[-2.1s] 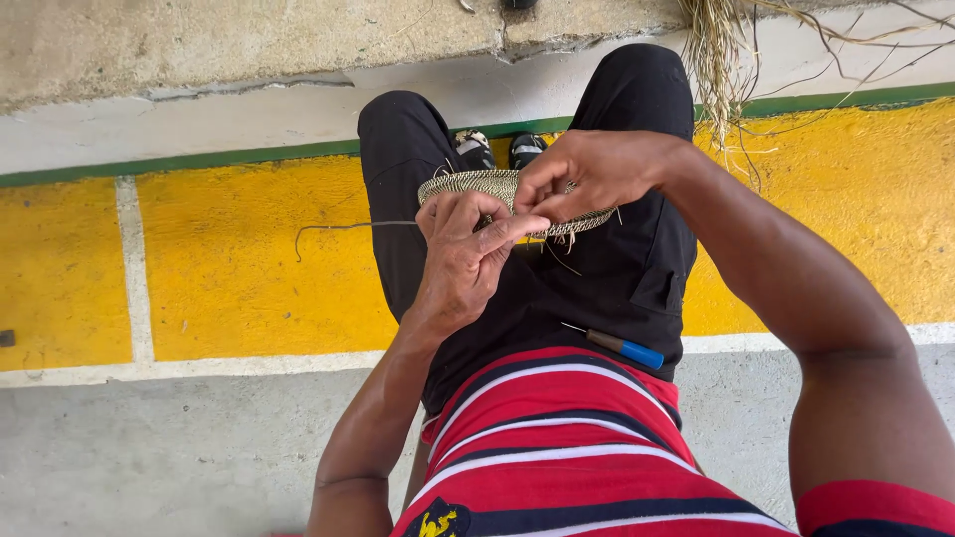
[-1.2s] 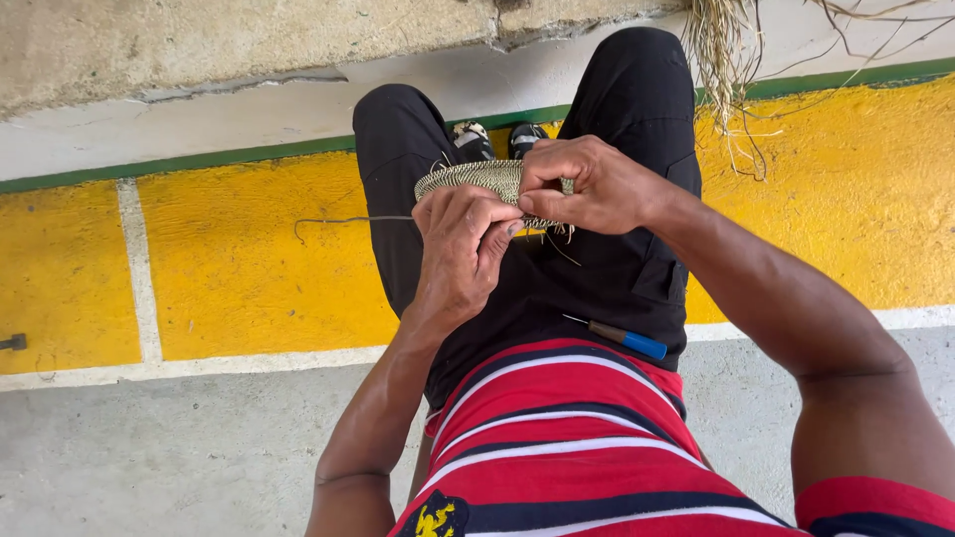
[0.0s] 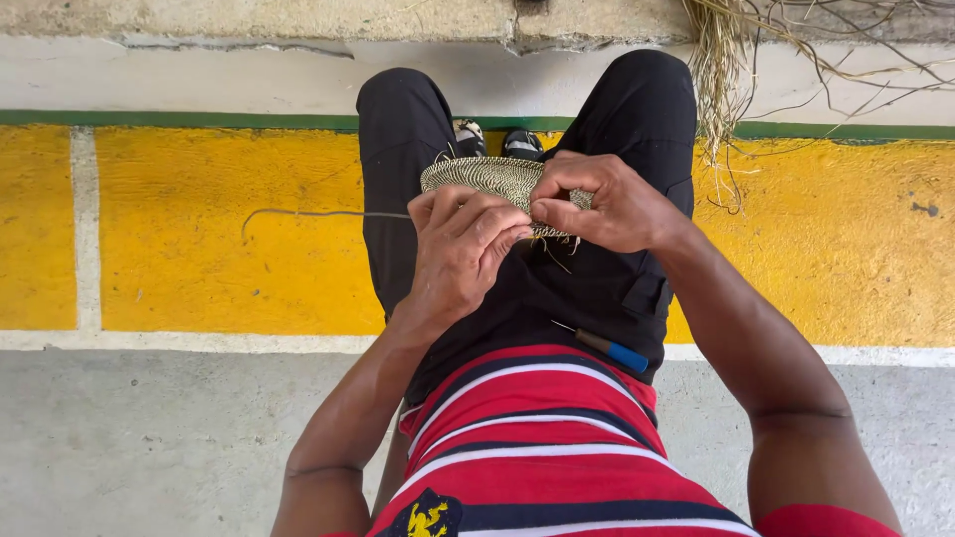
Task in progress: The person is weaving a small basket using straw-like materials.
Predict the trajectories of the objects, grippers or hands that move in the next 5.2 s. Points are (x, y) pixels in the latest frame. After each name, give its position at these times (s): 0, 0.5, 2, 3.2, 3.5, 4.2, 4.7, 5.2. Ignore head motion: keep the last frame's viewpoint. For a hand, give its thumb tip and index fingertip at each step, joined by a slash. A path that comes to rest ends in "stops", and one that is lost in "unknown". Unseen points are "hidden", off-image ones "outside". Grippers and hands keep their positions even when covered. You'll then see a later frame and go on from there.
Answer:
round woven straw basket: (507, 188) (510, 185) (524, 187) (525, 193) (526, 197) (516, 191) (515, 189) (517, 176)
blue-handled awl: (609, 348) (609, 348) (609, 348) (587, 282) (587, 313) (575, 310) (554, 256) (554, 256)
left hand: (529, 232)/(526, 219) (509, 215)/(553, 193) (533, 223)/(528, 195) (547, 251)/(537, 227) (543, 266)/(539, 248) (535, 271)/(534, 256) (529, 250)/(522, 231) (515, 249)/(507, 218)
right hand: (534, 212)/(539, 211) (550, 222)/(549, 199) (595, 307)/(601, 290) (571, 272)/(560, 253) (579, 277)/(561, 269) (565, 283)/(559, 274) (591, 181)/(597, 200) outside

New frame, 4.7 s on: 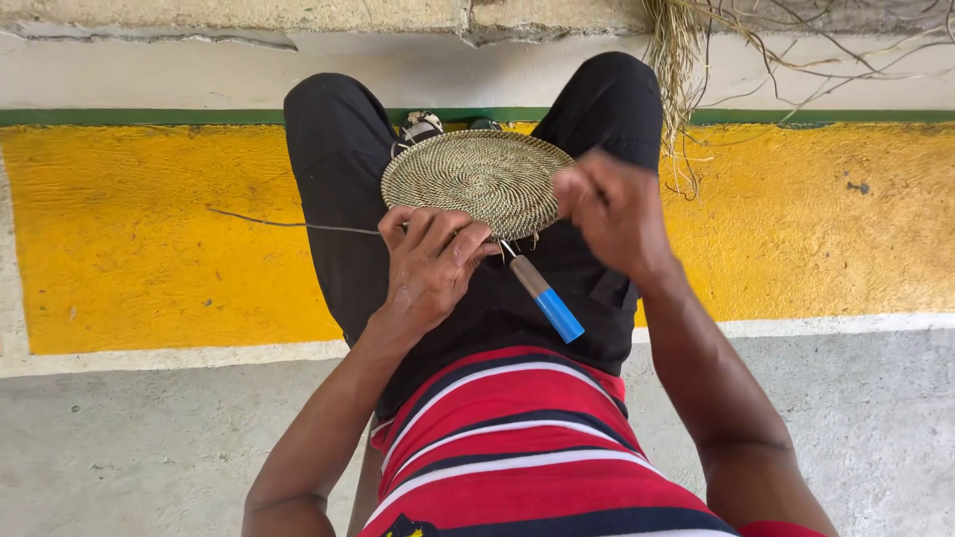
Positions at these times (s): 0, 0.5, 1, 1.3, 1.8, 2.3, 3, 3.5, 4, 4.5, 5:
round woven straw basket: (480, 183) (482, 170) (484, 170) (483, 171) (480, 161) (484, 173) (500, 170) (489, 166) (491, 147) (475, 118) (475, 118)
wooden-handled knife: hidden outside outside outside outside outside (679, 28) outside outside (652, 217) (703, 281)
single long straw strand: hidden hidden hidden hidden hidden hidden hidden hidden hidden (596, 198) (548, 173)
left hand: (497, 250)/(490, 231) (482, 247)/(473, 215) (473, 244)/(465, 211) (472, 244)/(465, 210) (475, 227)/(471, 200) (477, 237)/(474, 212) (487, 219)/(488, 191) (469, 225)/(468, 198) (457, 172)/(453, 143) (578, 117)/(588, 113) outside
right hand: (562, 178)/(567, 197) outside outside outside outside outside (663, 38)/(664, 42) (609, 6)/(623, 8) outside (607, 235)/(616, 249) (676, 297)/(685, 308)

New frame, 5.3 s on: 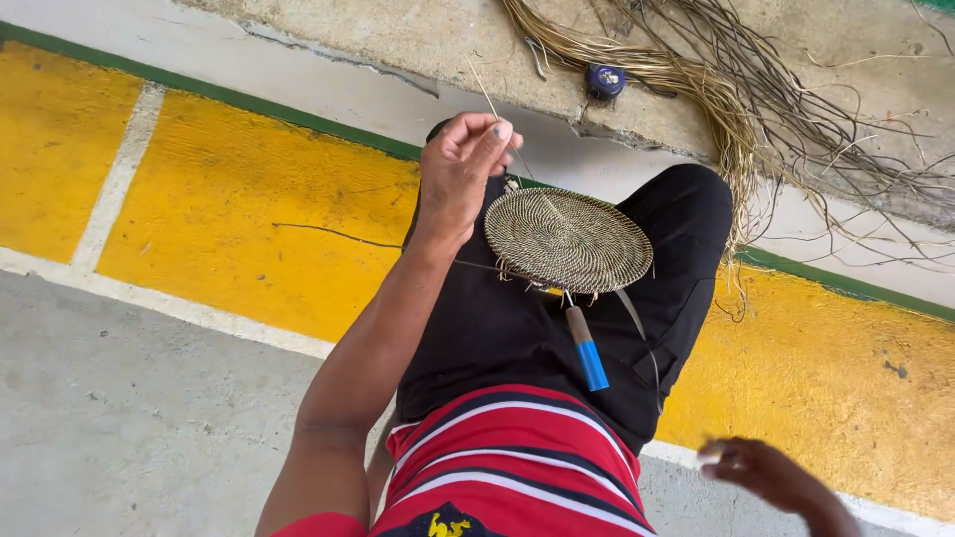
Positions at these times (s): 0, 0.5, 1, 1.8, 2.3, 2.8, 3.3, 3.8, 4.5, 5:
wooden-handled knife: (716, 455) (667, 255) (643, 256) (684, 253) (666, 276) (670, 282) (672, 286) (658, 286) (744, 266) (679, 176)
single long straw strand: (615, 289) (605, 324) (573, 392) (535, 406) (492, 419) (488, 418) (486, 419) (481, 418) (471, 430) (494, 439)
left hand: (504, 129)/(506, 130) (577, 237)/(575, 230) (590, 269)/(587, 269) (576, 267)/(576, 282) (583, 290)/(583, 320) (581, 297)/(582, 328) (581, 302)/(581, 333) (569, 286)/(568, 314) (547, 290)/(543, 318) (567, 284)/(563, 305)
right hand: (708, 469)/(705, 461) (653, 265)/(634, 249) (613, 262)/(625, 239) (667, 257)/(678, 226) (634, 287)/(639, 261) (638, 294)/(646, 269) (641, 299)/(645, 278) (625, 294)/(628, 253) (719, 278)/(719, 260) (628, 270)/(612, 265)

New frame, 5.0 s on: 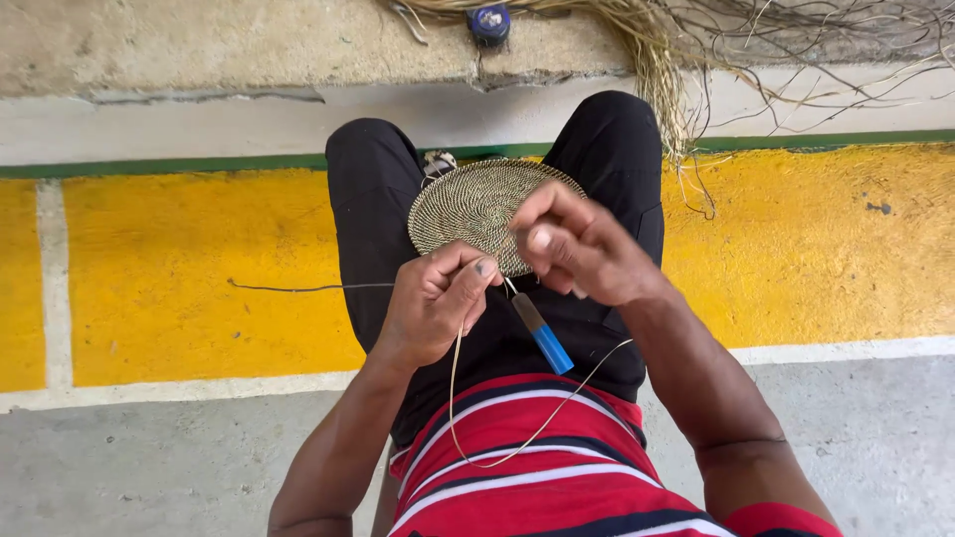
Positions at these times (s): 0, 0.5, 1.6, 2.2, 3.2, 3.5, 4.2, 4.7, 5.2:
round woven straw basket: (492, 216) (492, 216) (495, 229) (490, 228) (492, 243) (495, 235) stops
blue-handled awl: (540, 328) (540, 328) (540, 328) (568, 319) (567, 361) stops
wooden-handled knife: (580, 101) (555, 60) (579, 51) stops
single long straw strand: (460, 447) (442, 425) hidden hidden (581, 164) (676, 208) (682, 342) (635, 289) (618, 260)
left hand: (485, 265)/(493, 286) (457, 263)/(472, 280) (504, 286)/(493, 258) (519, 264)/(525, 246) (509, 245)/(504, 229) (512, 251)/(502, 231) (518, 274)/(501, 254) (520, 270)/(513, 249) (520, 264)/(517, 247)
right hand: (539, 231)/(525, 229) (547, 69)/(552, 53) (915, 141)/(876, 169) (573, 286)/(566, 284) (539, 254)/(549, 253) (532, 256)/(541, 255) (533, 241)/(525, 243) (541, 108)/(543, 118) (572, 78)/(542, 104)

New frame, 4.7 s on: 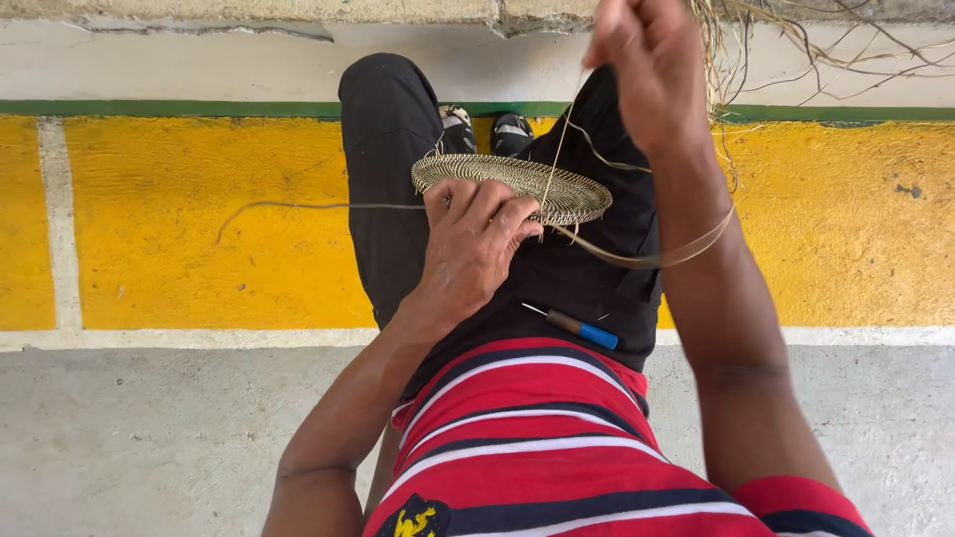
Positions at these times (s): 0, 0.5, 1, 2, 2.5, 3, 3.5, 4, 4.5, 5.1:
single long straw strand: (664, 260) (647, 228) (567, 146) (610, 61) (622, 71) (626, 90) (602, 306) (598, 254) (515, 317) (582, 249)
left hand: (542, 232)/(537, 208) (543, 225)/(542, 207) (542, 224)/(540, 198) (536, 228)/(537, 195) (532, 230)/(537, 197) (535, 232)/(539, 202) (530, 234)/(531, 212) (528, 214)/(530, 195) (532, 230)/(540, 200) (531, 232)/(535, 189)
right hand: (581, 50)/(582, 63) (620, 16)/(582, 47) outside (585, 206)/(606, 194) (543, 226)/(549, 212) (552, 209)/(552, 196) (545, 111)/(540, 137) (501, 132)/(536, 141) (556, 163)/(540, 153) (559, 34)/(559, 39)

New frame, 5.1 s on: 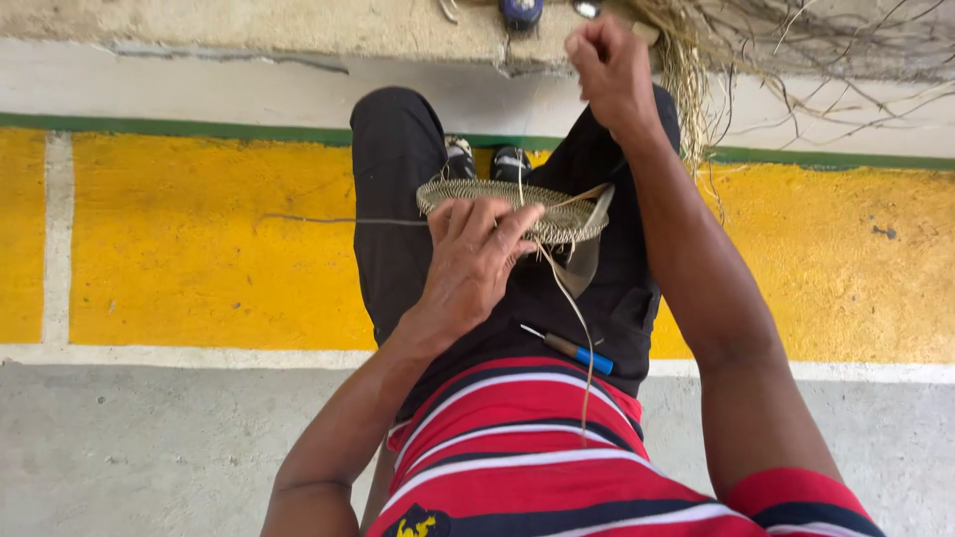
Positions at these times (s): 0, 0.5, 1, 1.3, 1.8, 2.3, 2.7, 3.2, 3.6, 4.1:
round woven straw basket: (513, 209) (519, 209) (530, 205) (539, 202) (534, 204) (529, 199) (528, 195) (538, 199) (526, 194) (508, 211)
wooden-handled knife: (603, 15) (603, 15) (603, 15) (603, 15) (611, 16) (607, 41) (669, 138) (593, 194) (717, 93) (589, 49)
single long straw strand: (582, 268) (574, 276) (559, 267) (511, 195) (566, 257) (571, 247) (629, 233) (533, 145) (506, 117) (494, 154)
left hand: (535, 249)/(540, 207) (539, 249)/(546, 223) (544, 247)/(552, 220) (540, 247)/(550, 222) (546, 238)/(554, 204) (549, 233)/(550, 196) (561, 192)/(562, 166) (562, 198)/(555, 175) (558, 204)/(545, 177) (503, 241)/(495, 219)
right hand: (563, 67)/(563, 72) (540, 75)/(555, 100) (517, 169)/(536, 195) (513, 72)/(521, 88) (598, 31)/(597, 40) (617, 46)/(617, 36) (665, 159)/(658, 129) (588, 213)/(589, 165) (713, 99)/(718, 79) (585, 55)/(588, 46)

